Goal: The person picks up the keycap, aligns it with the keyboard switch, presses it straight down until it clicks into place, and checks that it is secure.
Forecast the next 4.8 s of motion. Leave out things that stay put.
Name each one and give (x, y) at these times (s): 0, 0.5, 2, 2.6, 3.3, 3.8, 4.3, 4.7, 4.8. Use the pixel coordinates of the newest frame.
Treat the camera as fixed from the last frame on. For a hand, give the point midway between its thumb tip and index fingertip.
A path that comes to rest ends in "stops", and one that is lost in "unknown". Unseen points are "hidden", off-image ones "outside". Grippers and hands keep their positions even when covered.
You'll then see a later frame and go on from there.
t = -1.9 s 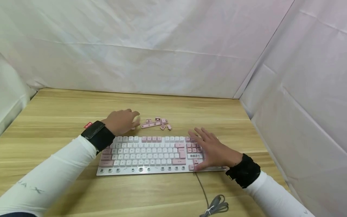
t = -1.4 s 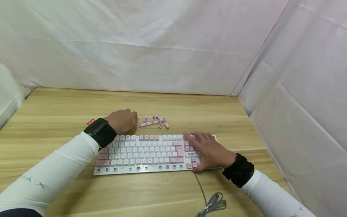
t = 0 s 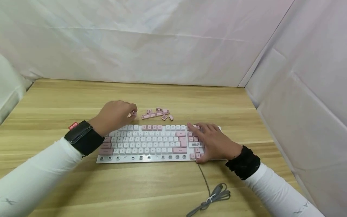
left hand: (133, 117) (124, 135) (117, 160) (116, 159) (117, 158) (118, 161) (117, 163) (116, 164) (117, 160)

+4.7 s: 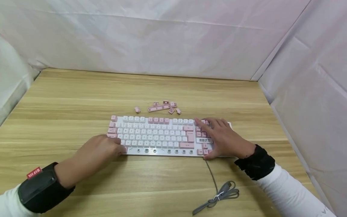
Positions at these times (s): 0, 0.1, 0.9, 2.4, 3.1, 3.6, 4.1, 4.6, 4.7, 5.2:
small pink keycap: (138, 110) (138, 110) (138, 110) (135, 108) (114, 125) (115, 147) (114, 149) stops
left hand: (121, 157) (122, 153) (136, 109) (135, 111) (113, 128) (111, 150) stops

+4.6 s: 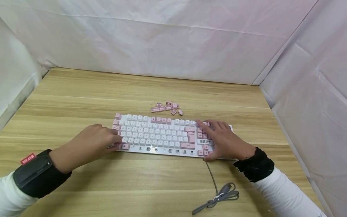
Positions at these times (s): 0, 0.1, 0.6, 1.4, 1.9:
left hand: (116, 149) (116, 149) (116, 149) (115, 152) (132, 132)

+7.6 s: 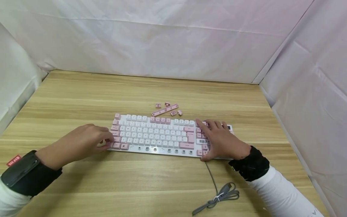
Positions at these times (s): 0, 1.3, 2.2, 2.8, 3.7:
left hand: (108, 148) (108, 151) (109, 149) (109, 149) (130, 125)

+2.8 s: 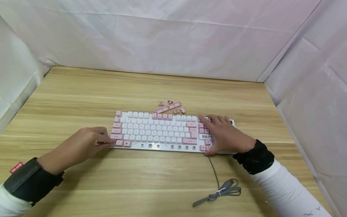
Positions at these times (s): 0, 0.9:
left hand: (112, 147) (133, 122)

